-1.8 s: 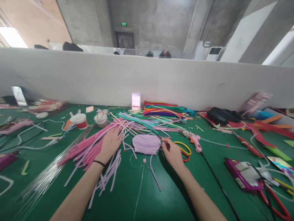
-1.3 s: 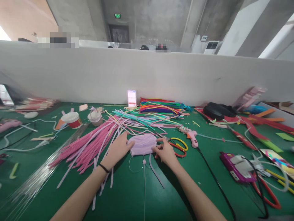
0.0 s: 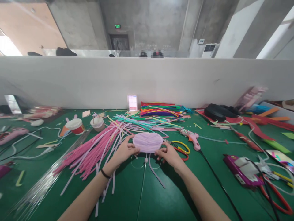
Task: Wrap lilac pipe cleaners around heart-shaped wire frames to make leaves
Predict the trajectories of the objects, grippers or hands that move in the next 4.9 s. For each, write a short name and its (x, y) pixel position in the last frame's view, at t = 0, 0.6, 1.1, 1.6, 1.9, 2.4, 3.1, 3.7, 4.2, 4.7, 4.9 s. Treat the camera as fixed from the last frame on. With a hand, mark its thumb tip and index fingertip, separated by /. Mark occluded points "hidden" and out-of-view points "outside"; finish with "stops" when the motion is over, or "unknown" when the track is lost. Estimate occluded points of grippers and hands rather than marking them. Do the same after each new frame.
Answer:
lilac pipe-cleaner leaf on heart-shaped wire frame: (147, 143) (147, 148) (137, 143) (141, 144) (142, 146) (143, 148) (144, 147) stops
curved lilac pipe cleaner: (154, 173) (154, 173) (154, 173) (154, 173) (152, 165) (147, 158) (147, 159) (146, 158) (141, 157) stops
left hand: (140, 149)/(136, 137) (138, 151)/(136, 142) (128, 140)/(126, 135) (131, 145)/(128, 136) (130, 145)/(130, 141) (135, 158)/(137, 150) (130, 152)/(132, 146) (112, 146)/(118, 145) (135, 161)/(138, 159) (136, 158)/(139, 154) (137, 157)/(138, 156)
right hand: (155, 151)/(158, 145) (156, 152)/(158, 143) (157, 129)/(157, 128) (148, 167)/(154, 161) (160, 164)/(159, 165) (159, 161)/(154, 161) (157, 159)/(154, 161) (155, 158)/(154, 160) (150, 157)/(147, 158) stops

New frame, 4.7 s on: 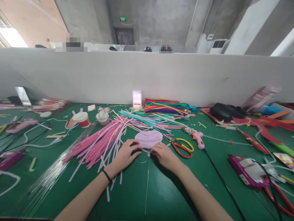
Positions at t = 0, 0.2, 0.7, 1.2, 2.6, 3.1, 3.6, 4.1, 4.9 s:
lilac pipe-cleaner leaf on heart-shaped wire frame: (148, 140) (148, 141) (148, 140) (147, 143) (146, 146) (147, 145) (146, 145) (146, 144) (147, 138)
curved lilac pipe cleaner: (147, 150) (147, 152) (147, 151) (146, 153) (140, 154) (140, 154) (141, 154) (142, 154) (143, 146)
left hand: (141, 153)/(143, 149) (141, 151)/(142, 150) (141, 152)/(141, 152) (137, 145)/(135, 148) (139, 149)/(142, 149) (141, 151)/(143, 152) (142, 151)/(142, 149) (140, 150)/(140, 150) (133, 142)/(130, 144)
right hand: (153, 152)/(150, 155) (152, 152)/(149, 154) (158, 153)/(152, 149) (156, 154)/(155, 153) (146, 155)/(144, 157) (145, 154)/(143, 153) (144, 154)/(140, 154) (148, 148)/(147, 150) (159, 144)/(159, 147)

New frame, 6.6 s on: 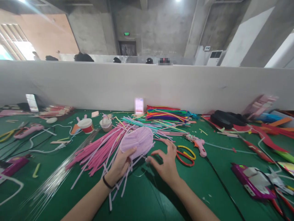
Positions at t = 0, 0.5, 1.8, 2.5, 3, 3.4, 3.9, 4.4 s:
lilac pipe-cleaner leaf on heart-shaped wire frame: (137, 142) (139, 129) (150, 151) (143, 144) (143, 145) (143, 146) (141, 142) (141, 142)
curved lilac pipe cleaner: (139, 158) (146, 147) hidden hidden hidden hidden hidden hidden
left hand: (138, 148)/(134, 137) (144, 138)/(137, 127) (151, 150)/(151, 142) (143, 142)/(142, 137) (143, 143)/(142, 137) (144, 143)/(143, 138) (139, 139)/(139, 134) (138, 138)/(138, 132)
right hand: (151, 157)/(153, 156) (153, 139)/(152, 139) (164, 138)/(162, 134) (162, 140)/(159, 138) (163, 139)/(160, 138) (162, 139)/(160, 138) (168, 135)/(169, 132) (159, 140)/(156, 140)

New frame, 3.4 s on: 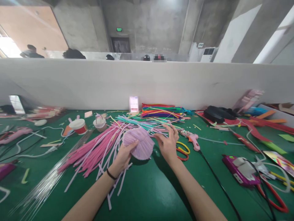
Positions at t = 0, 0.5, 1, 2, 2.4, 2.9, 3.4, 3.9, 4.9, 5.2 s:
lilac pipe-cleaner leaf on heart-shaped wire frame: (138, 144) (136, 141) (135, 140) (142, 145) (141, 144) (134, 139) (142, 152) (130, 180) (136, 159) (137, 160)
curved lilac pipe cleaner: hidden hidden hidden hidden hidden hidden hidden (144, 183) (146, 149) (147, 151)
left hand: (138, 141)/(138, 136) (133, 137)/(134, 132) (132, 136)/(133, 130) (139, 141)/(139, 135) (137, 140)/(138, 134) (132, 136)/(131, 129) (113, 175)/(143, 145) (142, 158)/(144, 155) (138, 143)/(139, 143) (139, 144)/(140, 144)
right hand: (157, 136)/(155, 136) (163, 132)/(163, 129) (153, 137)/(151, 137) (155, 136)/(154, 135) (155, 135)/(152, 135) (153, 137)/(151, 137) (156, 136)/(154, 135) (143, 159)/(141, 155) (141, 143)/(135, 136) (141, 142)/(137, 140)

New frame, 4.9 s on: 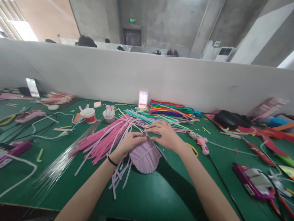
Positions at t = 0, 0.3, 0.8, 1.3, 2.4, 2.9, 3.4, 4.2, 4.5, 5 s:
lilac pipe-cleaner leaf on heart-shaped wire frame: (145, 155) (146, 156) (145, 156) (145, 156) (149, 142) (152, 144) (153, 146) (154, 146) (153, 142) (154, 145)
curved lilac pipe cleaner: (155, 145) (157, 148) (156, 148) (156, 147) (154, 130) (155, 132) (155, 133) (156, 134) (155, 129) (156, 131)
left hand: (148, 139)/(148, 139) (149, 140)/(150, 140) (149, 141)/(148, 144) (146, 138)/(146, 141) (144, 133)/(144, 128) (147, 135)/(147, 130) (149, 136)/(149, 132) (148, 136)/(148, 132) (145, 132)/(143, 128) (146, 134)/(144, 129)
right hand: (151, 139)/(145, 132) (151, 139)/(147, 135) (150, 141)/(146, 138) (152, 139)/(148, 140) (170, 135)/(167, 134) (164, 138)/(161, 134) (162, 138)/(161, 140) (165, 139)/(164, 140) (173, 133)/(172, 133) (170, 135)/(166, 136)

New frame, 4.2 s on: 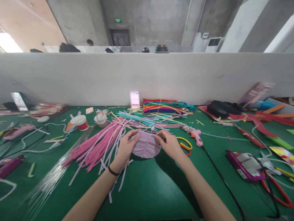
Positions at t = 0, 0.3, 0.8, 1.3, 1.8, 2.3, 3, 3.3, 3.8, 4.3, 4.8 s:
lilac pipe-cleaner leaf on heart-shaped wire frame: (146, 145) (145, 142) (146, 144) (148, 148) (146, 145) (146, 146) (144, 149) (145, 152) (147, 150) stops
left hand: (140, 136)/(140, 131) (136, 133)/(134, 129) (137, 134)/(136, 130) (140, 137)/(138, 129) (143, 139)/(146, 131) (144, 141)/(147, 137) (144, 138)/(145, 137) (145, 139)/(146, 137) (143, 140)/(145, 135) (140, 135)/(138, 132) (140, 136)/(140, 135)
right hand: (157, 137)/(157, 137) (163, 130)/(163, 130) (160, 132)/(158, 134) (158, 135)/(155, 136) (156, 136)/(153, 134) (156, 137)/(153, 136) (153, 136)/(149, 133) (153, 135)/(148, 136) (154, 135)/(151, 136) (156, 134)/(155, 133) (154, 136)/(153, 136)

